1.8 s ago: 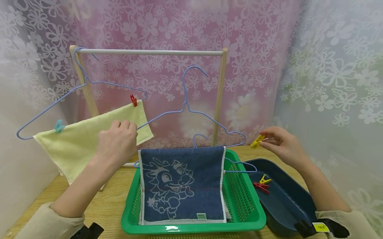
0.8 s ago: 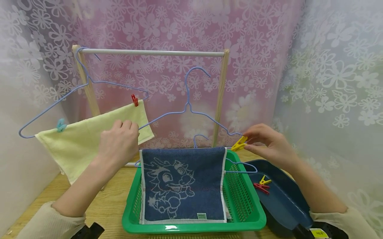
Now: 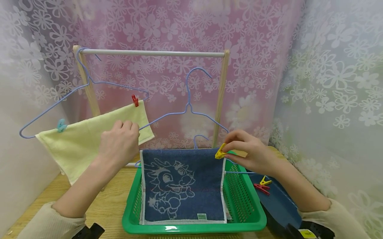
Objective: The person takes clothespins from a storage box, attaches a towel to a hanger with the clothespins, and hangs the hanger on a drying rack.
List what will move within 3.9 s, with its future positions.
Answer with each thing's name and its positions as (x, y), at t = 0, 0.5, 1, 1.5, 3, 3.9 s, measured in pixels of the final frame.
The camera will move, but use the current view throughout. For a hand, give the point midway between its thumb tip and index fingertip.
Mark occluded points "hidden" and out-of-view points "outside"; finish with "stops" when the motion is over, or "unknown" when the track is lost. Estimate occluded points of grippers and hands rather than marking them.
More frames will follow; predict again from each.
yellow clothespin: (221, 152) (211, 151) (201, 152) (192, 153) hidden hidden
right hand: (229, 156) (217, 156) (205, 159) (194, 158) (156, 155) (157, 152)

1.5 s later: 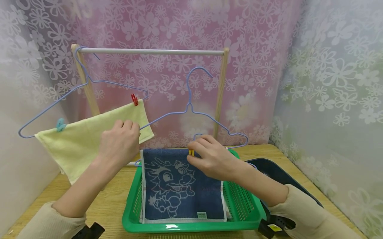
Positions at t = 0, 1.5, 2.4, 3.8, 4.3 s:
yellow clothespin: (191, 152) hidden hidden (152, 146) (151, 150)
right hand: (194, 157) (156, 154) (157, 151) (155, 150) (165, 149)

